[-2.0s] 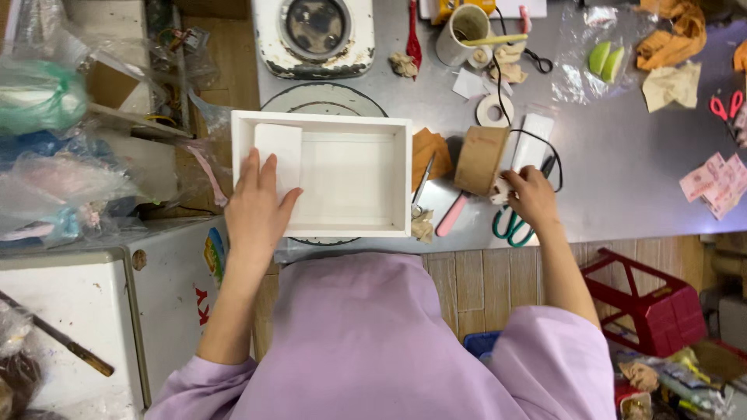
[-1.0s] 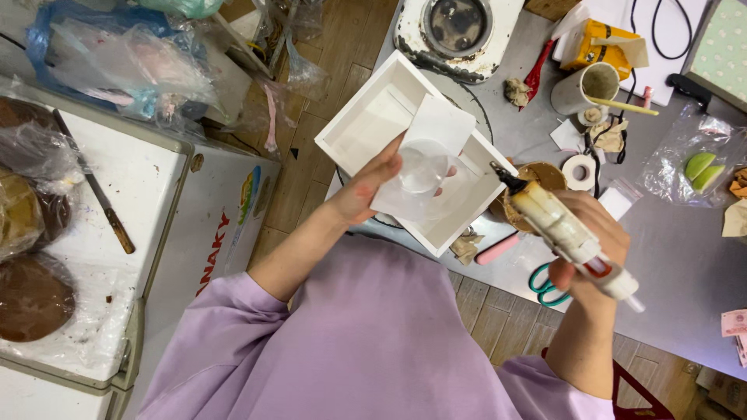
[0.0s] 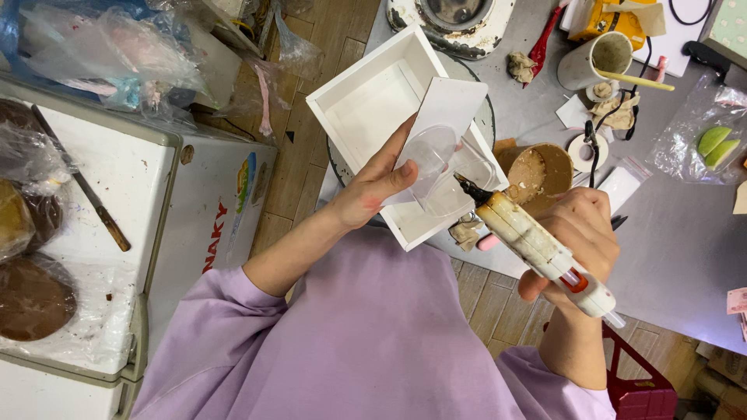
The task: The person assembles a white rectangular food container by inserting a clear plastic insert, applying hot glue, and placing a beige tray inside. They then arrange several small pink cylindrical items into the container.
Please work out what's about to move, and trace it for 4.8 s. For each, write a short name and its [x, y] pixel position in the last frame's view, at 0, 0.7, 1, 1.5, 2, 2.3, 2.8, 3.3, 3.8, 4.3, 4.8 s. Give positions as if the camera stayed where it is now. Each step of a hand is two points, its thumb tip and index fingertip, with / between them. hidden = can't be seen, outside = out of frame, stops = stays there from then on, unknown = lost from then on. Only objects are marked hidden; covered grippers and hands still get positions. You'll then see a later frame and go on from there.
white card with clear plastic cup attached: [435, 146] [433, 140] [432, 135] [426, 123] [415, 120] [413, 119] [404, 116] [416, 139] [416, 136] [408, 128] [404, 121]
white hot glue gun: [535, 245] [522, 256] [517, 257] [515, 260] [515, 255] [524, 252] [562, 239] [552, 234] [558, 227] [558, 222] [552, 222]
left hand: [413, 164]/[430, 110] [414, 160]/[426, 104] [412, 153]/[428, 97] [402, 141]/[414, 87] [390, 137]/[400, 79] [387, 136]/[397, 76] [381, 136]/[395, 76] [398, 157]/[413, 100] [393, 156]/[411, 98] [385, 145]/[401, 87] [381, 138]/[391, 82]
right hand: [515, 298]/[517, 222] [502, 309]/[519, 245] [499, 311]/[518, 249] [494, 312]/[518, 251] [498, 304]/[520, 249] [506, 296]/[525, 246] [539, 275]/[544, 226] [524, 283]/[535, 211] [533, 269]/[536, 209] [540, 255]/[550, 223] [525, 253]/[544, 221]

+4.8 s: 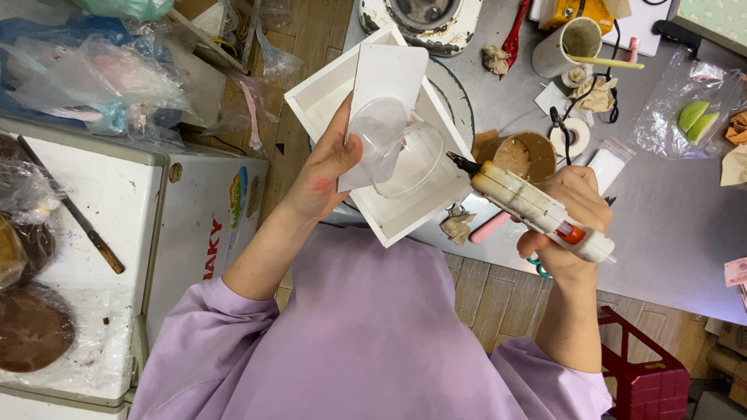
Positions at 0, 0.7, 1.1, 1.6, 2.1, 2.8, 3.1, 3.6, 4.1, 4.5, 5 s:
white rectangular box: [383, 134] [383, 134] [383, 134] [383, 134] [383, 134] [380, 134] [377, 134] [375, 136] [391, 138] [411, 137] [417, 139]
white card with clear plastic cup attached: [382, 119] [377, 113] [376, 112] [375, 114] [318, 110] [363, 91] [360, 92] [357, 90] [354, 114] [359, 132] [371, 142]
white hot glue gun: [533, 207] [525, 211] [519, 214] [505, 214] [546, 179] [543, 174] stops
left hand: [359, 137]/[367, 83] [347, 130]/[364, 76] [346, 129]/[363, 74] [345, 129]/[362, 77] [326, 131]/[318, 68] [372, 128]/[372, 77] [366, 128]/[365, 85] [363, 123]/[360, 78] [330, 100]/[309, 71] [332, 122]/[325, 90] [346, 136]/[335, 103]
right hand: [510, 240]/[529, 207] [510, 253]/[521, 214] [500, 261]/[512, 212] [481, 253]/[500, 214] [541, 196]/[554, 199] [436, 157]/[458, 121] [443, 158]/[456, 130] [441, 161]/[454, 132] [462, 134]/[470, 115] [344, 166]/[336, 112] [356, 178]/[350, 124]

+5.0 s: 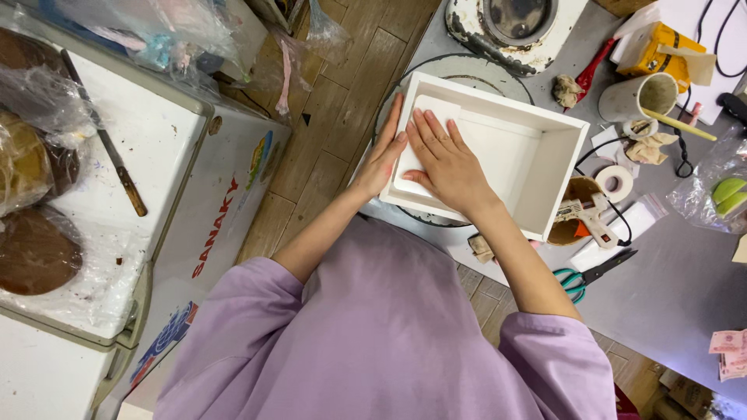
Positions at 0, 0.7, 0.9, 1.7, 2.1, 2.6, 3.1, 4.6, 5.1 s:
white rectangular box: [482, 156] [481, 157] [482, 157] [482, 156] [474, 153] [470, 151] [453, 153] hidden hidden
white card with clear plastic cup attached: [425, 145] [423, 143] [422, 144] [424, 129] [416, 130] [414, 127] [396, 126] hidden hidden
right hand: [402, 177]/[411, 122] [417, 172]/[429, 124] [411, 173]/[426, 125] [552, 143]/[586, 122] [545, 160]/[569, 133] [539, 157]/[565, 130] [522, 157]/[545, 130] unknown

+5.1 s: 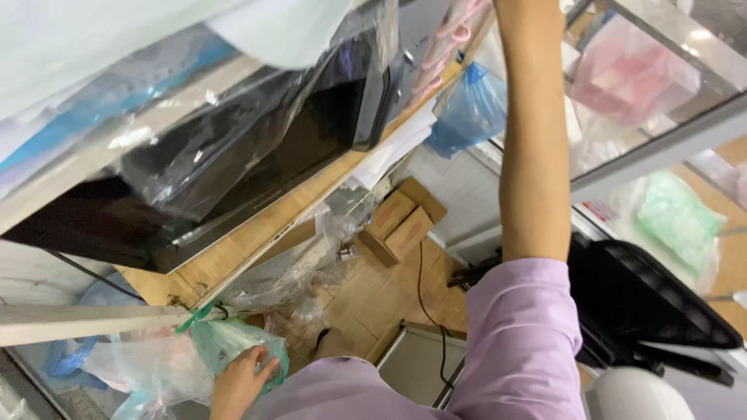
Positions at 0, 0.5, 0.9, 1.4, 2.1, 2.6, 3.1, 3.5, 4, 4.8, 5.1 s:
left hand: [277, 357]/[265, 350] [295, 355]/[277, 361] [285, 360]/[276, 350] outside outside outside outside outside outside outside outside

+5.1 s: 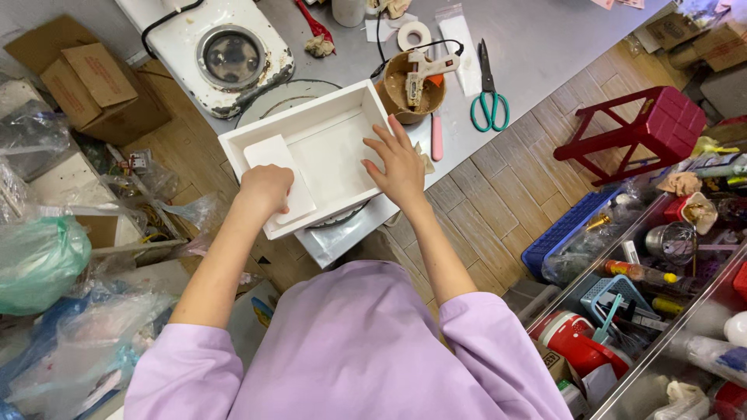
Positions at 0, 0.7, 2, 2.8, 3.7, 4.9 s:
white rectangular box: [313, 159] [313, 156] [312, 145] [321, 139] [320, 141] [323, 151]
white card with clear plastic cup attached: [279, 177] [282, 185] [279, 172] [286, 162] [281, 161] [287, 175]
left hand: [281, 211]/[282, 193] [292, 217]/[285, 201] [275, 204]/[231, 171] [284, 182]/[255, 159] [298, 150]/[240, 112] [296, 173]/[290, 152]
right hand: [365, 162]/[366, 143] [366, 153]/[363, 138] [364, 143]/[362, 122] [303, 163]/[309, 153] [303, 165]/[312, 156] [304, 184]/[310, 172]

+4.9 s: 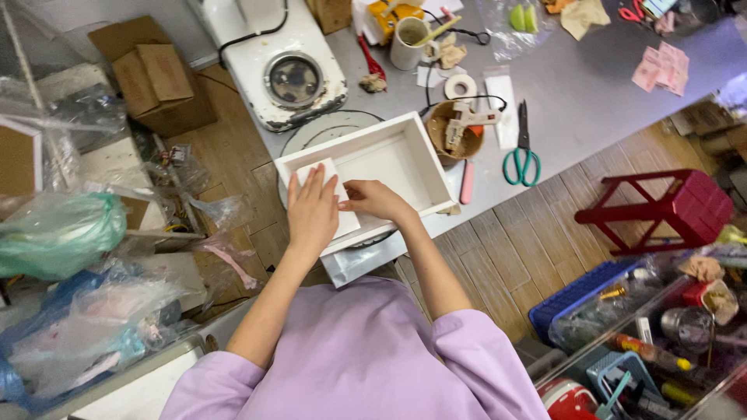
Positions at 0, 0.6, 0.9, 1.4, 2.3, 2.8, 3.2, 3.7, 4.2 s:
left hand: [335, 197]/[333, 177] [347, 221]/[347, 199] [349, 267]/[344, 230] [346, 260]/[345, 219] [347, 271]/[347, 225] [350, 272]/[348, 228] [349, 267]/[343, 221] [325, 139]/[329, 128] [368, 131]/[366, 130]
right hand: [339, 208]/[345, 197] [341, 208]/[343, 194] [334, 210]/[342, 175] [114, 168]/outside [369, 210]/[369, 183] [376, 195]/[379, 188] [372, 203]/[378, 169] [326, 174]/[333, 176] [369, 109]/[373, 78]

